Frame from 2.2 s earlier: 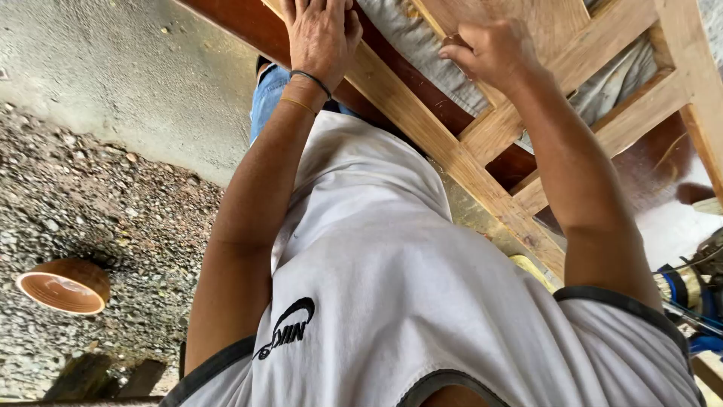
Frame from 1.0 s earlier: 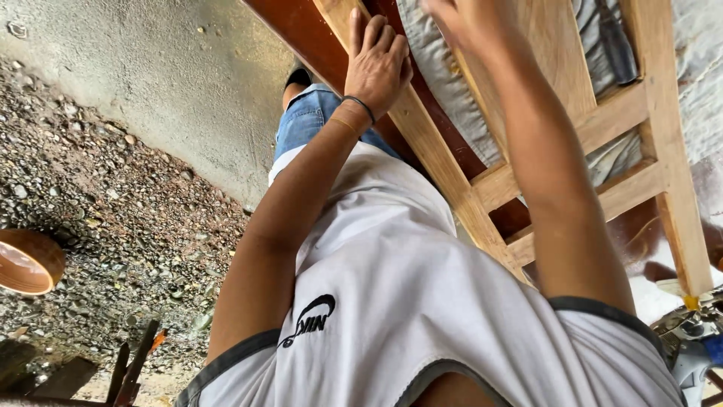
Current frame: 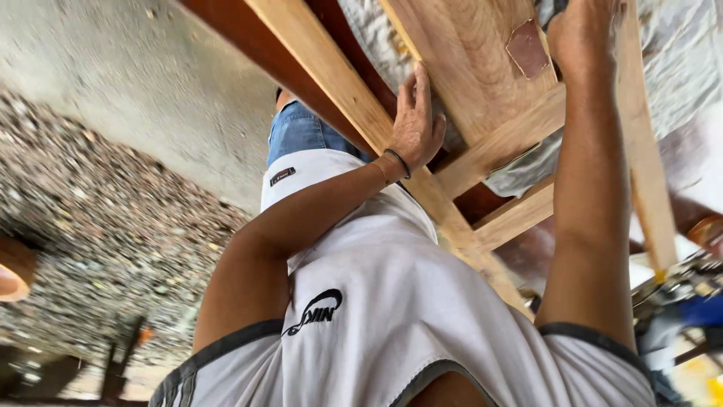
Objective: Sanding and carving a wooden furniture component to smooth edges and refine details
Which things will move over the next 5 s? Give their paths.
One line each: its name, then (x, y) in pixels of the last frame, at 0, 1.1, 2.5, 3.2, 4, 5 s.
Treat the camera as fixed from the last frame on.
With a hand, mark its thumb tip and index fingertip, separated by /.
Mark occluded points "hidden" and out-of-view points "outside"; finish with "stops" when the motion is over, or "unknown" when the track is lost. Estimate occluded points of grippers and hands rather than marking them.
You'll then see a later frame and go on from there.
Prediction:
dark-handled wood chisel: (556, 11) (460, 145) (448, 145) (448, 148) (443, 137) (464, 159)
left hand: (439, 120)/(418, 66) (452, 121)/(426, 97) (444, 106)/(416, 85) (445, 108)/(418, 85) (437, 95)/(409, 72) (460, 125)/(431, 102)
right hand: (564, 22)/outside (474, 149)/(463, 124) (457, 146)/(447, 121) (458, 150)/(448, 125) (450, 139)/(438, 114) (470, 161)/(461, 137)

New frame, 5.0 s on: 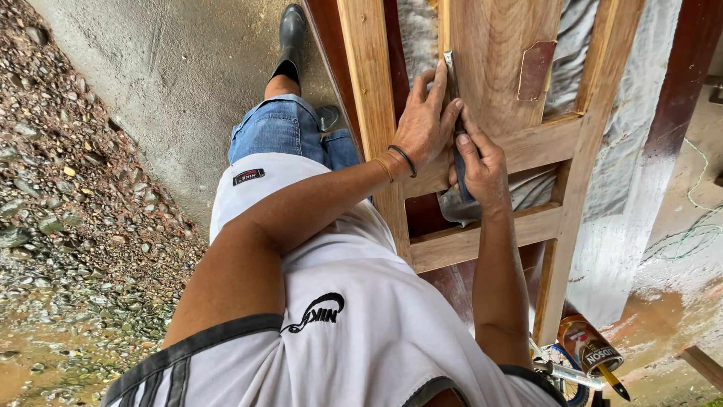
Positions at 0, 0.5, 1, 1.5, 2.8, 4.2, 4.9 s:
dark-handled wood chisel: (459, 127) (452, 112) (451, 106) (452, 84) (466, 126) (464, 103) (462, 97)
left hand: (459, 101)/(442, 60) (454, 83)/(439, 44) (454, 73)/(439, 34) (454, 47)/(441, 10) (458, 100)/(444, 86) (453, 66)/(445, 74) (453, 57)/(443, 64)
right hand: (460, 136)/(461, 107) (454, 124)/(454, 93) (452, 115)/(453, 82) (453, 93)/(454, 59) (473, 141)/(471, 112) (469, 120)/(475, 96) (466, 110)/(477, 86)

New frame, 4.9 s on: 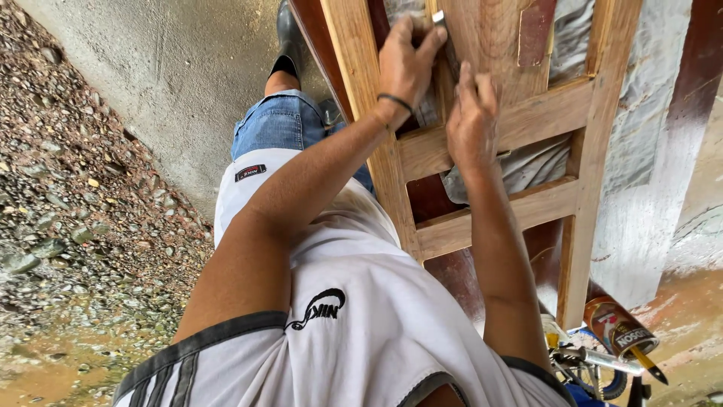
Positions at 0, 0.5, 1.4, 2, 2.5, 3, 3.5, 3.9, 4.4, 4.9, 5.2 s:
dark-handled wood chisel: (454, 70) (452, 59) (448, 43) (482, 50) (449, 86) (446, 58) (443, 51) (514, 14) (495, 96) (491, 126) (506, 126)
left hand: (441, 27)/(431, 36) (440, 21)/(430, 31) (434, 0)/(426, 12) (436, 53)/(430, 65) (436, 52)/(432, 61) (433, 20)/(428, 32) (431, 13)/(426, 26) outside/(418, 16) (443, 105)/(432, 112) (440, 60)/(431, 70) (440, 64)/(428, 76)
right hand: (460, 84)/(469, 56) (462, 80)/(462, 53) (459, 64)/(459, 32) (484, 74)/(493, 42) (457, 103)/(458, 80) (453, 78)/(456, 51) (452, 70)/(455, 42) (518, 28)/outside (497, 109)/(504, 90) (493, 137)/(500, 116) (506, 137)/(515, 117)

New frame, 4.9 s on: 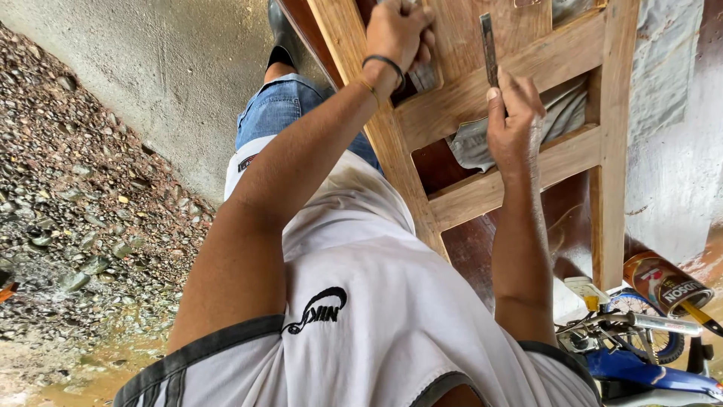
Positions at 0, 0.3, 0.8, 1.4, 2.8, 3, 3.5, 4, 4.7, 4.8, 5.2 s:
dark-handled wood chisel: (493, 77) (509, 74) (509, 98) (488, 127) (401, 130) (408, 124) (410, 120) (411, 117) (409, 117) (411, 116) (416, 116)
left hand: (429, 15)/(421, 27) (429, 20)/(418, 34) (393, 127)/(414, 101) (420, 118)/(433, 99) (407, 122)/(433, 92) (421, 114)/(441, 86) (422, 115)/(441, 85) (426, 112)/(444, 83) (424, 114)/(445, 83) (424, 115)/(446, 84) (432, 112)/(453, 80)
right hand: (496, 89)/(501, 64) (510, 86)/(517, 62) (508, 108)/(516, 86) (488, 132)/(494, 115) (394, 135)/(422, 122) (402, 129)/(429, 116) (400, 127)/(428, 115) (402, 122)/(428, 113) (406, 119)/(429, 111) (409, 117)/(429, 110) (417, 116)/(439, 105)

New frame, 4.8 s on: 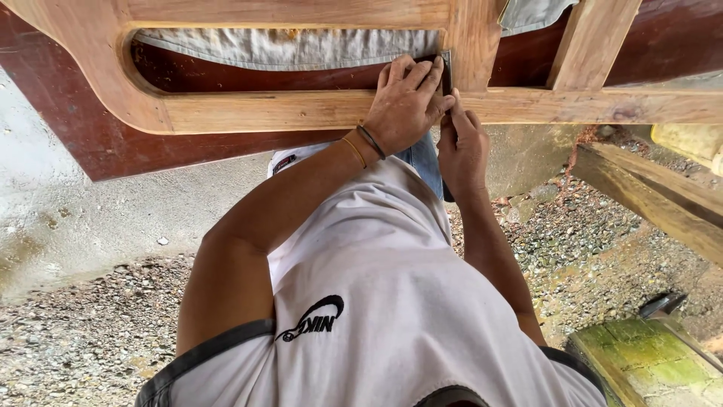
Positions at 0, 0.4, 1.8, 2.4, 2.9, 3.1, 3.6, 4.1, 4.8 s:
dark-handled wood chisel: (446, 113) (449, 106) (447, 115) (447, 106) (445, 117) (444, 116) (448, 114) (480, 103) (531, 100)
left hand: (453, 101)/(440, 59) (456, 89)/(441, 47) (453, 107)/(441, 62) (453, 97)/(442, 55) (451, 110)/(440, 67) (452, 108)/(441, 66) (453, 107)/(443, 65) (463, 89)/(442, 40) (436, 117)/(443, 93)
right hand: (446, 116)/(453, 92) (449, 106)/(454, 80) (447, 118)/(455, 91) (448, 112)/(454, 84) (443, 121)/(451, 95) (445, 120)/(452, 94) (447, 116)/(453, 92) (478, 108)/(490, 81) (530, 103)/(542, 73)

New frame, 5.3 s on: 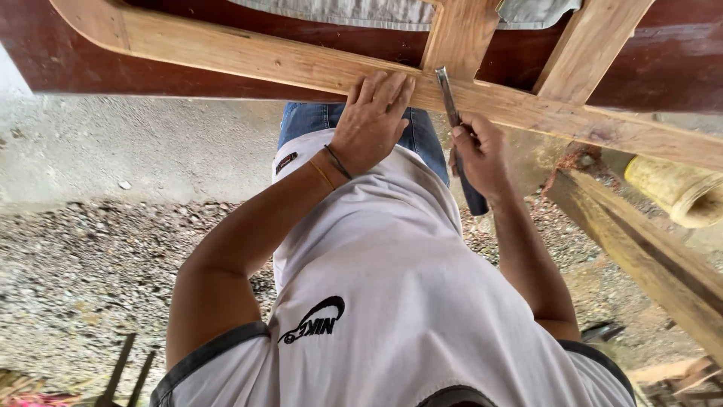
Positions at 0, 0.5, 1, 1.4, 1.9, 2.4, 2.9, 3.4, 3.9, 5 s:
dark-handled wood chisel: (459, 136) (411, 146) (388, 126) (393, 129) (404, 139) (382, 127) (385, 122) (427, 129) (394, 130) (430, 134)
left hand: (409, 122)/(412, 81) (400, 108)/(413, 67) (410, 105)/(419, 65) (412, 108)/(419, 62) (410, 108)/(417, 64) (413, 95)/(420, 68) (416, 88)/(423, 62) (418, 89)/(424, 37) (415, 89)/(421, 61) (407, 91)/(425, 59)
right hand: (456, 129)/(453, 128) (413, 134)/(417, 113) (395, 116)/(403, 91) (397, 116)/(411, 91) (399, 119)/(405, 121) (393, 102)/(385, 113) (396, 95)/(389, 106) (428, 108)/(420, 108) (402, 106)/(393, 108) (437, 113)/(426, 113)

